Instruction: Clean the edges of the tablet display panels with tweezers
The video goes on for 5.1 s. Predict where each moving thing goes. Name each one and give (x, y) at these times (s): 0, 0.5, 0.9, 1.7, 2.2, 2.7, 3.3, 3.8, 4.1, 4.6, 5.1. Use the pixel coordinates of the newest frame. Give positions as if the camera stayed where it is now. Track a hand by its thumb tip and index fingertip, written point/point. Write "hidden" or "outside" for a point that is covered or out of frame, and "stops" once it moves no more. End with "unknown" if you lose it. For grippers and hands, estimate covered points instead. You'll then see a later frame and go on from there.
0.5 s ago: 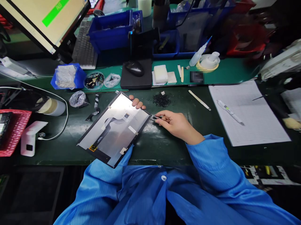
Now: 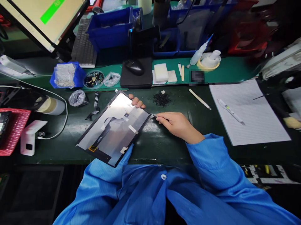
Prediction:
dark metal tweezers: (158, 117) (160, 117) (161, 114) stops

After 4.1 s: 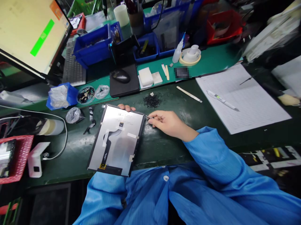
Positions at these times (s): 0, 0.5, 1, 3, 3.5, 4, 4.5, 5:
silver-backed tablet display panel: (116, 139) (116, 141) (115, 144) hidden hidden hidden (111, 143) (111, 143)

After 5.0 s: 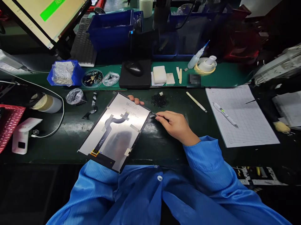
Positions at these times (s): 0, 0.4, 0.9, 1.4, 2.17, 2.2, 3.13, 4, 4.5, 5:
silver-backed tablet display panel: (115, 132) (115, 132) (115, 132) (115, 132) (117, 132) (117, 131) (117, 132) (120, 131) (122, 133) (129, 139)
left hand: (111, 106)/(130, 100) (112, 107)/(127, 100) (112, 106)/(127, 101) (112, 109)/(129, 100) (110, 103)/(130, 102) (110, 103)/(129, 102) (110, 104)/(126, 104) (117, 109)/(130, 104) (112, 116)/(128, 105) unknown

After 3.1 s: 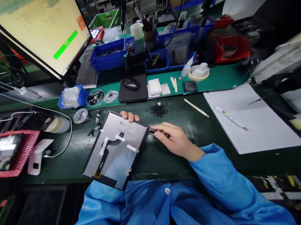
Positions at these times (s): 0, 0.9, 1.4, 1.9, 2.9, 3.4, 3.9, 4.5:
silver-backed tablet display panel: (116, 149) (119, 148) (122, 150) (129, 155) (144, 165) (151, 186) (158, 184) (157, 184)
dark metal tweezers: (159, 132) (159, 132) (160, 130) (161, 128) (163, 127) (159, 142) (157, 140) (156, 141)
left hand: (108, 124)/(123, 120) (114, 128)/(128, 120) (110, 135)/(127, 120) unknown
right hand: (156, 133)/(151, 130) (154, 133)/(155, 133) (155, 131)/(155, 131) (156, 129)/(155, 127) (155, 131)/(157, 132) (152, 149)/(158, 148) (154, 145)/(155, 143) (152, 144)/(154, 140)

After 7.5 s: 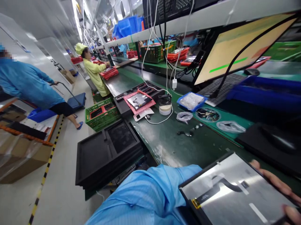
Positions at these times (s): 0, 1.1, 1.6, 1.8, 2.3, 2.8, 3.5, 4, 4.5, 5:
silver-backed tablet display panel: hidden hidden hidden hidden (213, 176) (215, 176) (218, 177) (215, 177) (220, 178) (212, 176)
dark metal tweezers: hidden hidden hidden (294, 212) outside outside outside outside outside outside

